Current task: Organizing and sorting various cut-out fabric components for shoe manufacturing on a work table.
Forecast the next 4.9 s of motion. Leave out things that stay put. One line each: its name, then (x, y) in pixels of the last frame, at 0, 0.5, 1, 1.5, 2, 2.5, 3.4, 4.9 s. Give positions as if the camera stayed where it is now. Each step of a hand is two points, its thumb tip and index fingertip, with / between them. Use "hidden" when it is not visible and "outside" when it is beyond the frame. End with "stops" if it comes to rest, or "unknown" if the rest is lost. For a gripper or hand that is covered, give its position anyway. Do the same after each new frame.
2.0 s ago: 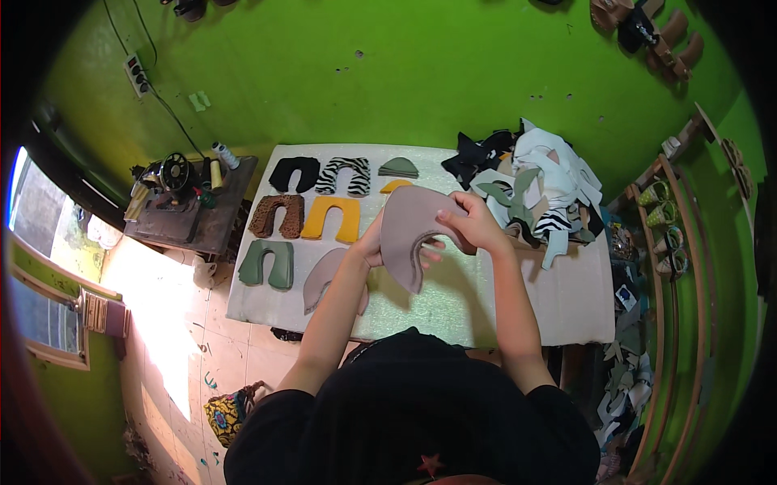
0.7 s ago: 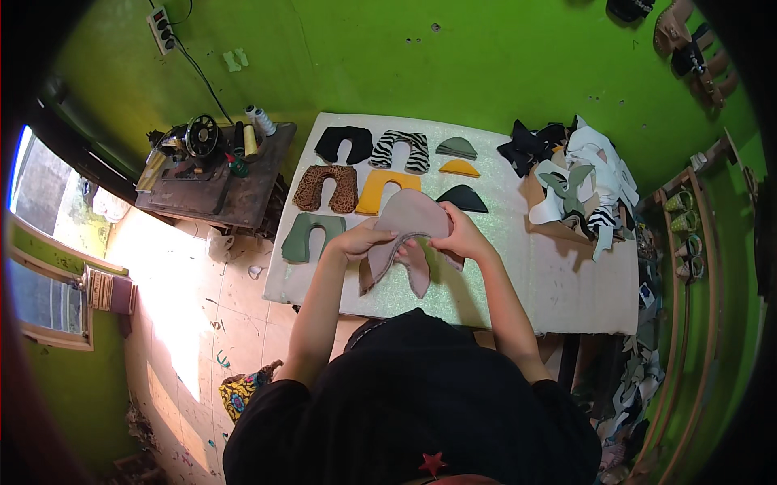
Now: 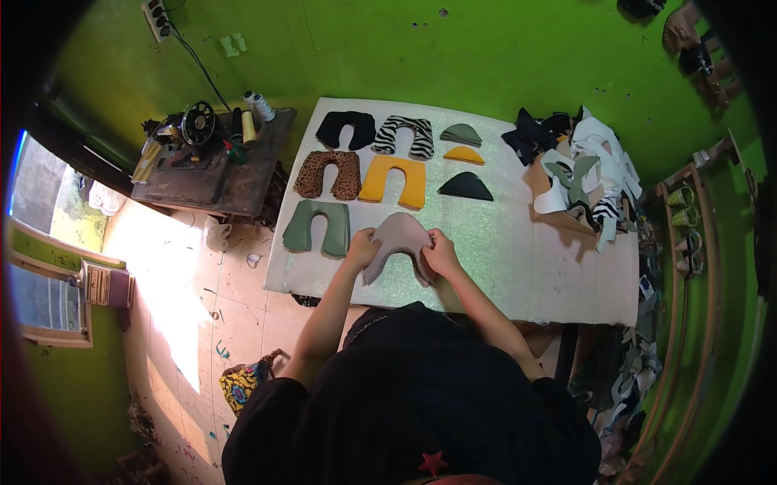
left hand: (381, 240)/(379, 233) (383, 240)/(380, 227) (380, 243)/(379, 227) (391, 254)/(390, 230) (402, 242)/(405, 221) (535, 213)/(528, 211) (574, 206)/(572, 200) (545, 201)/(546, 197)
right hand: (424, 245)/(427, 234) (427, 250)/(431, 239) (427, 252)/(433, 240) (411, 267)/(430, 243) (445, 257)/(456, 242) (591, 193)/(589, 193) (602, 156)/(615, 158) (651, 152)/(652, 134)

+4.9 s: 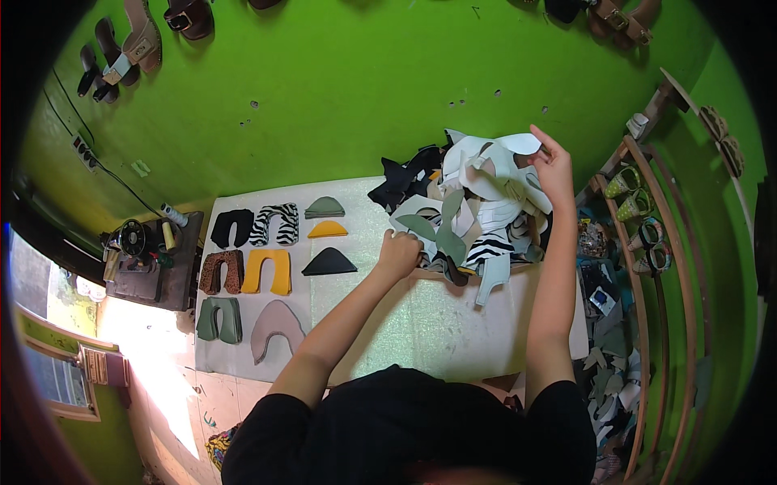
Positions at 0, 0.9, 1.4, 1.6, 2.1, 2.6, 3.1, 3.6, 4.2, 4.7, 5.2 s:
mauve U-shaped fabric pieces: hidden (463, 197) (485, 224) (443, 236) (400, 262) (347, 270) (300, 277) (273, 277) (272, 321) stops
left hand: (417, 256)/(419, 250) (412, 194)/(421, 181) (381, 217)/(394, 200) (397, 228)/(423, 218) (381, 247)/(419, 242) (338, 253)/(377, 244) (292, 255)/(334, 249) (269, 284)/(291, 261) (265, 323)/(274, 308) (274, 321)/(273, 310) (269, 324)/(268, 312)
right hand: (533, 153)/(530, 129) (519, 166)/(521, 159) (526, 185)/(521, 174) (468, 202)/(466, 192) (419, 225)/(421, 215) (370, 234)/(376, 221) (331, 241)/(341, 227) (318, 264)/(321, 257) (307, 328)/(306, 316) (311, 330)/(315, 323) (312, 330)/(315, 323)

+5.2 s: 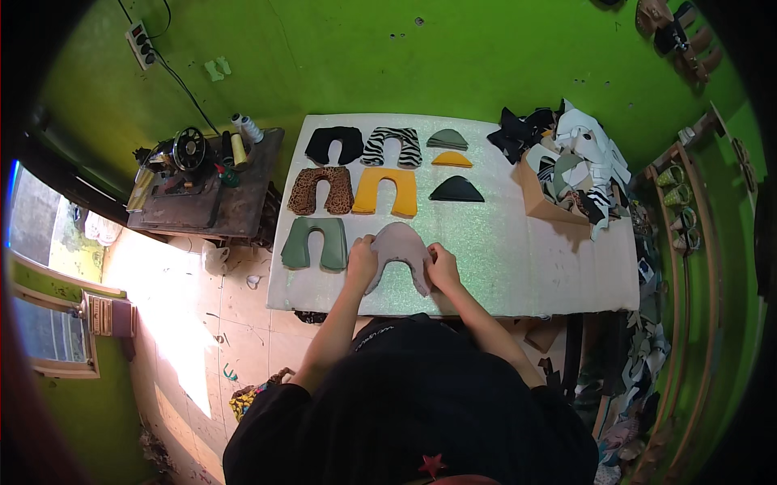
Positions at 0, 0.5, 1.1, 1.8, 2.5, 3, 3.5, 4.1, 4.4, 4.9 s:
left hand: (374, 251)/(373, 238) (387, 263)/(385, 235) (388, 261)/(384, 237) (508, 229)/(499, 230) (555, 223)/(560, 211) (552, 218)/(557, 207) (552, 210)/(552, 203) (549, 195)/(544, 193) (552, 184)/(550, 181) (536, 205)/(538, 199)
right hand: (426, 259)/(429, 252) (408, 272)/(423, 242) (407, 277)/(416, 248) (575, 206)/(578, 202) (605, 185)/(612, 179) (564, 184)/(562, 178) (536, 172)/(537, 160) (568, 151)/(568, 149) (585, 154)/(583, 154) (553, 217)/(561, 211)

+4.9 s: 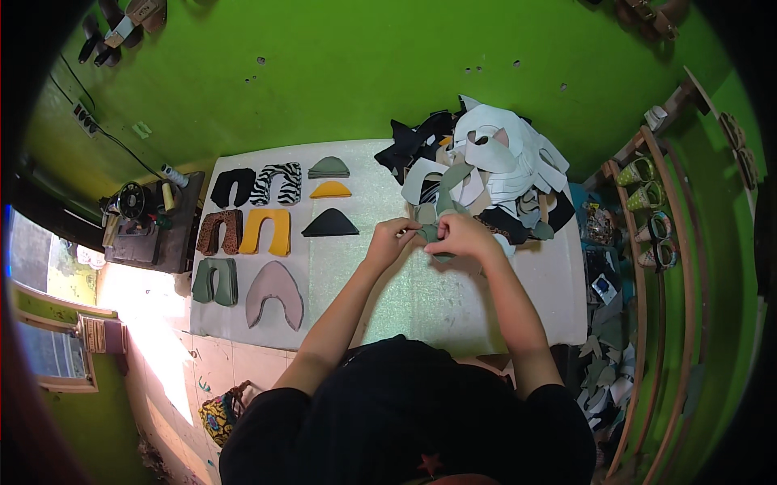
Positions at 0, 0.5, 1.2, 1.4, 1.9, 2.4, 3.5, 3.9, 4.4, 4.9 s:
green U-shaped fabric pieces: hidden hidden (502, 167) (500, 181) hidden hidden (501, 175) (415, 245) (364, 261) (322, 263)
left hand: (414, 234)/(417, 227) (416, 229)/(418, 221) (420, 241)/(422, 231) (419, 244)/(425, 233) (425, 225)/(427, 220) (424, 229)/(426, 218) (417, 236)/(416, 220) (425, 265)/(413, 214) (355, 271)/(373, 247) (301, 264)/(334, 262)
right hand: (431, 249)/(447, 239) (441, 235)/(450, 232) (518, 155)/(520, 151) (512, 169)/(515, 157) (460, 215)/(459, 212) (444, 227)/(447, 228) (518, 149)/(517, 148) (422, 225)/(420, 213) (379, 261)/(381, 240) (347, 258)/(352, 252)

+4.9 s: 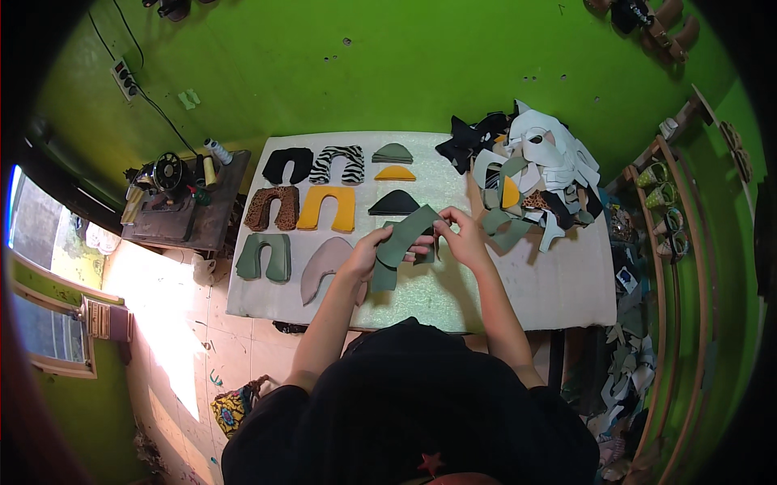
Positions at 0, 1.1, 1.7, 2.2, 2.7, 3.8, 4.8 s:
green U-shaped fabric pieces: (409, 230) (376, 236) (375, 231) (385, 230) (379, 231) (361, 224) (268, 244)
left hand: (394, 227)/(423, 229) (361, 212)/(396, 225) (373, 235)/(384, 236) (370, 222)/(387, 243) (369, 218)/(392, 235) (332, 231)/(347, 234) (252, 254)/(253, 251)
right hand: (433, 226)/(435, 223) (386, 223)/(394, 226) (386, 230)/(396, 224) (403, 231)/(409, 232) (402, 227)/(409, 231) (386, 226)/(376, 232) (282, 251)/(289, 255)

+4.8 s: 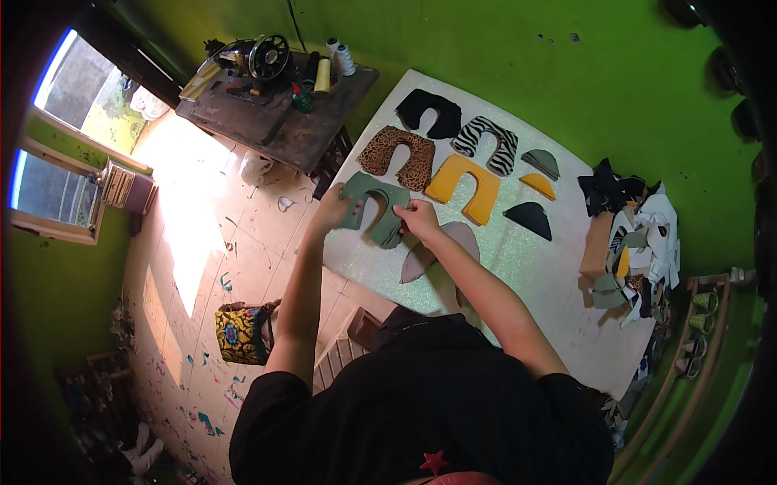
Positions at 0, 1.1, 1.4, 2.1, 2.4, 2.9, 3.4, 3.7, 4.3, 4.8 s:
black U-shaped fabric piece: hidden hidden hidden hidden (597, 184) (597, 184) (597, 184) (594, 187) (618, 187) (577, 185)
left hand: (352, 195)/(353, 191) (361, 208)/(358, 181) (366, 209)/(359, 181) (437, 211)/(430, 183) (526, 254)/(530, 230) (566, 277)/(574, 256) (583, 270)/(594, 244) (596, 275)/(604, 248) (613, 197)/(625, 174) (581, 177)/(583, 164)
right hand: (392, 208)/(398, 214) (382, 242)/(379, 220) (378, 252)/(376, 218) (476, 254)/(481, 238) (555, 274)/(564, 266) (603, 277)/(611, 271) (613, 219)/(626, 208) (604, 205)/(603, 201) (628, 184)/(625, 178) (594, 187)/(597, 181)

